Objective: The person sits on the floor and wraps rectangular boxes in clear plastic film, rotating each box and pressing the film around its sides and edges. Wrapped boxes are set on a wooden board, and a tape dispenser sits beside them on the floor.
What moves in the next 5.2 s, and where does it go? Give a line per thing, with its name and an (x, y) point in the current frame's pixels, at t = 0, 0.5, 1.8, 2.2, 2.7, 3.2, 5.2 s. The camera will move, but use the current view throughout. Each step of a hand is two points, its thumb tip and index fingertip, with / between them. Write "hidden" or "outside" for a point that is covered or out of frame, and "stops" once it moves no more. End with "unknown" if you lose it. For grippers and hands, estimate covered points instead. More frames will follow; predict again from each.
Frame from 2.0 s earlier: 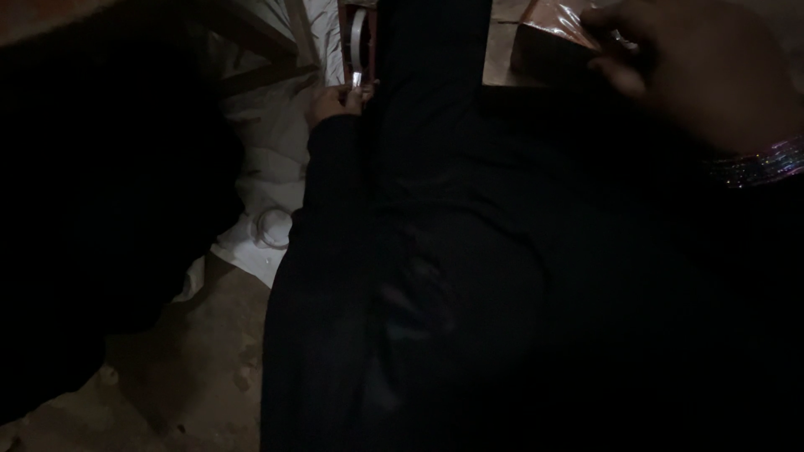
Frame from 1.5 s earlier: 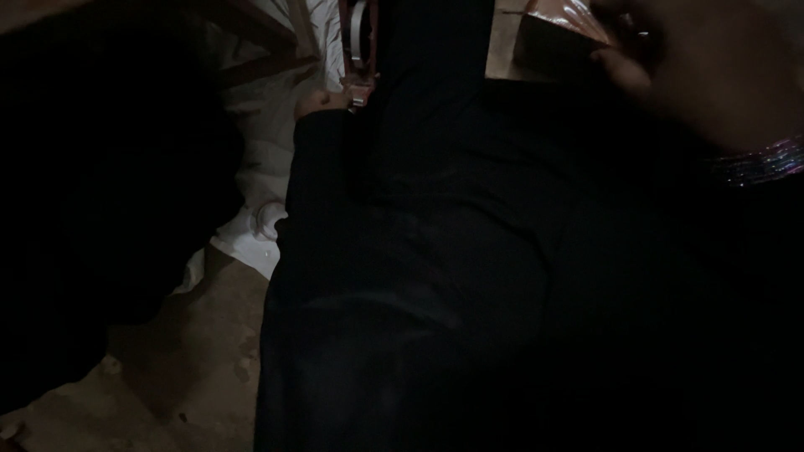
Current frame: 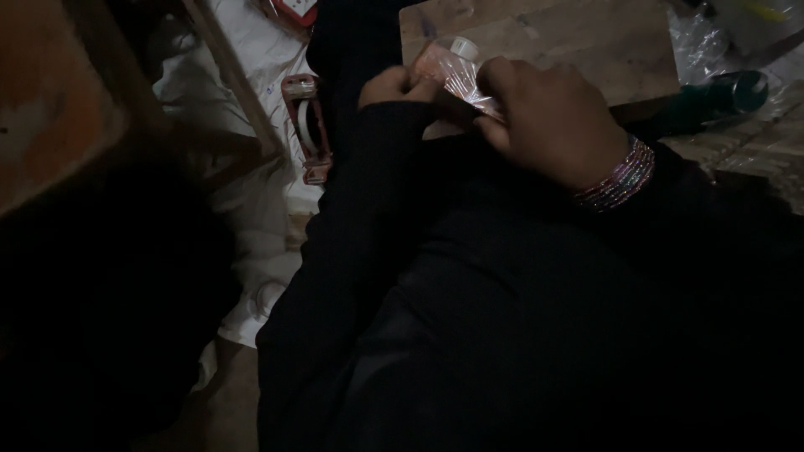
orange switch box in clear film: (460, 85) (463, 93) (462, 82) (460, 132) (477, 168) (478, 174) hidden
left hand: (434, 80)/(427, 93) (454, 68)/(434, 79) (442, 106)/(429, 106) (415, 100)/(414, 106) (430, 175)/(417, 143) (416, 175)/(414, 145) (436, 155)/(417, 121)
right hand: (483, 124)/(495, 83) (473, 137)/(480, 73) (477, 116)/(469, 50) (486, 171)/(458, 117) (517, 202)/(490, 134) (521, 203)/(477, 146) unknown

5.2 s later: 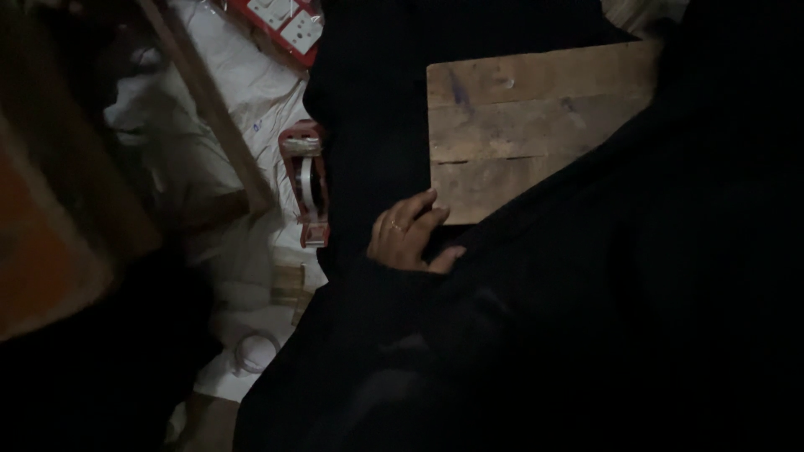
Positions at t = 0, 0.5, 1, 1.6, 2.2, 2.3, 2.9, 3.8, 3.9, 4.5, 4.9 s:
red-faced wooden switch box in clear film: (276, 18) hidden hidden (272, 26) (426, 101) (439, 103) (382, 143) (459, 147) (464, 149) (498, 141) (516, 155)
wooden board: (546, 123) (543, 109) (559, 117) (568, 148) (555, 124) (567, 120) (510, 179) (582, 378) stops

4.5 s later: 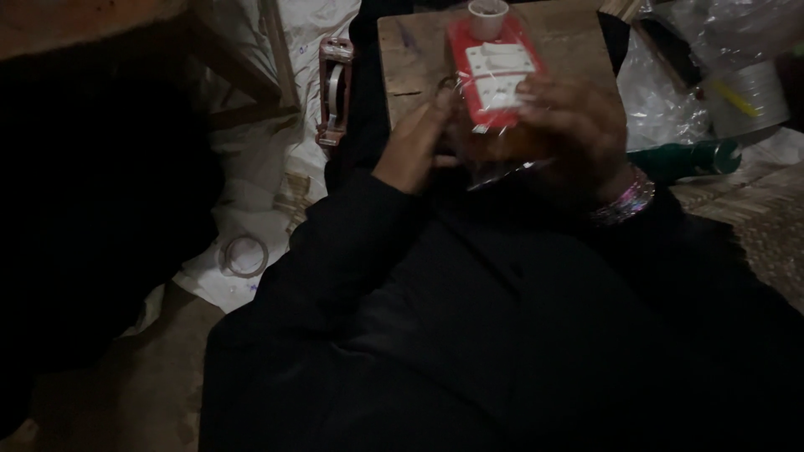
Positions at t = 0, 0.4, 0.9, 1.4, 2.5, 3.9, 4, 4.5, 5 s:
red-faced wooden switch box in clear film: (498, 85) (508, 87) (425, 70) (488, 106) (481, 100) (479, 103) (475, 102) (464, 100) (465, 91)
left hand: (444, 96)/(460, 102) (469, 146)/(462, 79) (369, 96)/(347, 61) (405, 122)/(405, 92) (378, 77)/(381, 97) (382, 75)/(390, 74) (376, 68)/(386, 72) (351, 63)/(361, 77) (346, 55)/(358, 77)
right hand: (509, 141)/(523, 112) (509, 128)/(509, 102) (511, 115)/(565, 26) (539, 128)/(542, 65) (529, 129)/(553, 45) (534, 136)/(540, 77) (529, 138)/(539, 72) (546, 105)/(560, 87) (581, 78)/(583, 74)

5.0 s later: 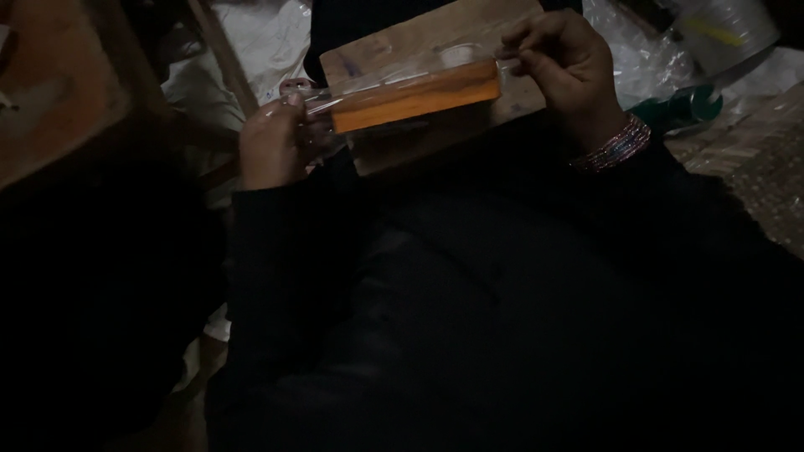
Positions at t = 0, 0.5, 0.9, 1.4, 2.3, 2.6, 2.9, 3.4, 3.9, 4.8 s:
red-faced wooden switch box in clear film: (416, 99) (428, 92) (439, 91) (440, 85) (427, 96) (422, 96) (417, 97) (416, 95) (427, 97) (423, 94)
left hand: (294, 96)/(312, 112) (312, 86)/(321, 88) (320, 90)/(329, 105) (357, 147)/(352, 135) (323, 108)/(329, 108) (330, 111)/(333, 101) (324, 113)/(331, 92) (319, 109)/(323, 98) (308, 97)/(319, 113) (307, 90)/(320, 108)
right hand: (527, 55)/(528, 51) (539, 40)/(538, 34) (502, 111)/(507, 29) (495, 116)/(493, 33) (483, 117)/(470, 60) (477, 122)/(468, 56) (501, 102)/(501, 35) (507, 63)/(511, 50) (530, 43)/(533, 38) (486, 79)/(483, 25)

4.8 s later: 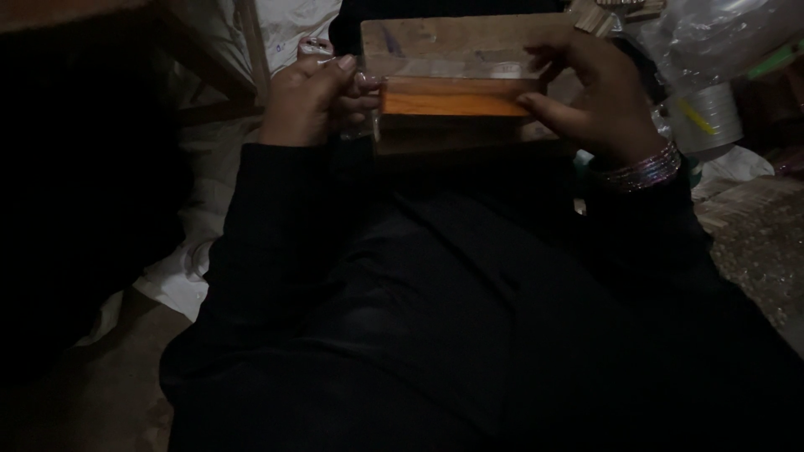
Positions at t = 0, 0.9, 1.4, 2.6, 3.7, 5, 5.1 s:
left hand: (347, 59)/(353, 82) (346, 58)/(355, 76) (326, 64)/(319, 70) (350, 42)/(346, 62) (388, 65)/(389, 81) (396, 85)/(397, 83) (394, 86)/(395, 83)
right hand: (520, 103)/(533, 52) (507, 77)/(518, 64) (514, 77)/(514, 80) (514, 75)/(517, 86) (548, 84)/(557, 81) (520, 91)/(533, 68) (517, 92)/(527, 75)

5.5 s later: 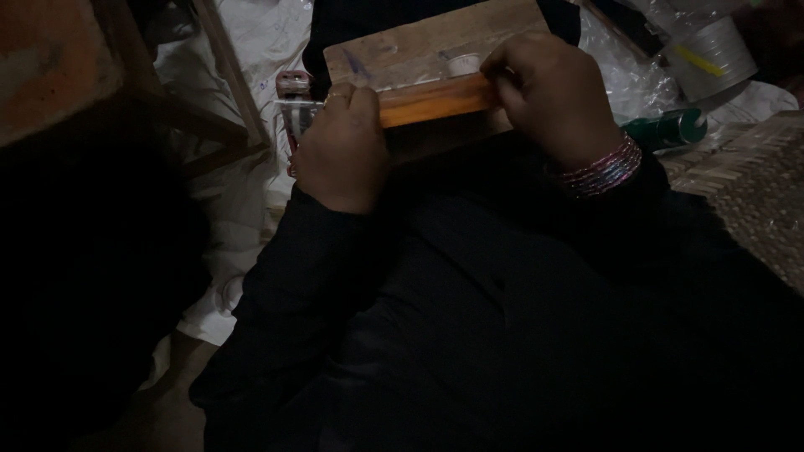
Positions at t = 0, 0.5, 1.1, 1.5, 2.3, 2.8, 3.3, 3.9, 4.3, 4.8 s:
red-faced wooden switch box in clear film: (427, 103) (437, 99) (433, 98) (438, 94) (439, 94) (435, 96) (438, 88) (440, 89) (438, 85) (434, 90)
left hand: (364, 109)/(366, 110) (360, 98)/(363, 94) (368, 90)/(366, 97) (374, 89)/(375, 95) (374, 85)/(375, 97) (370, 86)/(368, 102) (366, 69)/(367, 82) (372, 68)/(370, 84) (365, 62)/(370, 68) (372, 87)/(376, 80)
right hand: (495, 72)/(492, 65) (510, 65)/(506, 67) (484, 88)/(492, 64) (491, 77)/(497, 75) (482, 78)/(492, 75) (479, 81)/(483, 76) (483, 67)/(491, 67) (482, 70)/(491, 69) (483, 65)/(491, 65) (479, 73)/(488, 71)

